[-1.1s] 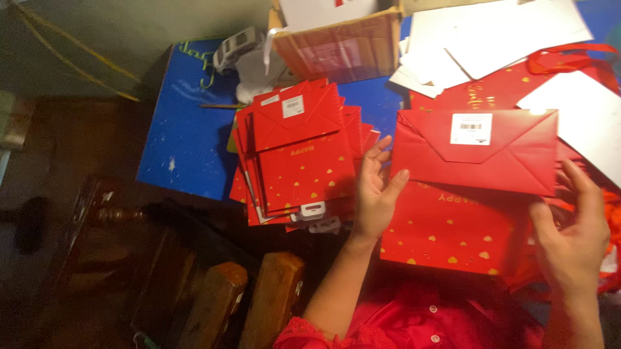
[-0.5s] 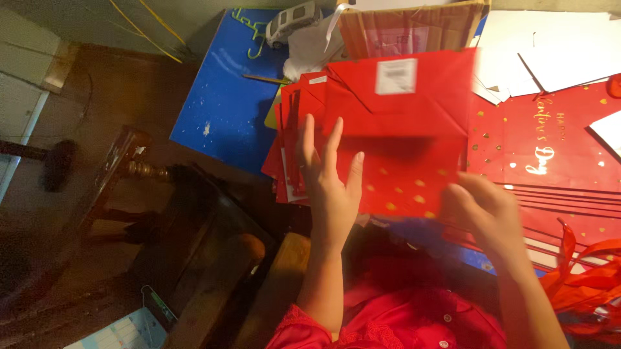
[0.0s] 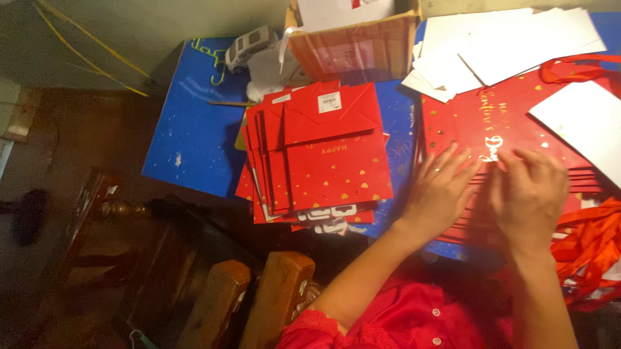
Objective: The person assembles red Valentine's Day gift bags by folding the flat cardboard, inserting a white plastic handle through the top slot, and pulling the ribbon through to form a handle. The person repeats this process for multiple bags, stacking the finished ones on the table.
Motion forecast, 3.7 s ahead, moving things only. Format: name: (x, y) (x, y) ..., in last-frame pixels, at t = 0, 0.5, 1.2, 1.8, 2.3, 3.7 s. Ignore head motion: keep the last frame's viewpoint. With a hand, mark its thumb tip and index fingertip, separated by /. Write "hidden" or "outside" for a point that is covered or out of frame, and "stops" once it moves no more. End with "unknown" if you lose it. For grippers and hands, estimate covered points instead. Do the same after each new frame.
red Valentine's gift bag with gold lettering: (500, 121) (511, 125) (511, 128) (486, 181) stops
white rectangular cardboard insert: (585, 124) (585, 124) (616, 131) (608, 141) stops
left hand: (476, 189)/(479, 157) (505, 184)/(500, 152) (500, 175)/(493, 165) (460, 222)/(454, 210) (515, 198)/(513, 191) (519, 214)/(514, 209)
right hand: (498, 169)/(505, 164) (567, 170)/(606, 144) (598, 181)/(600, 171) (575, 197)/(571, 188) (535, 198)/(542, 205) (540, 187)/(544, 195)

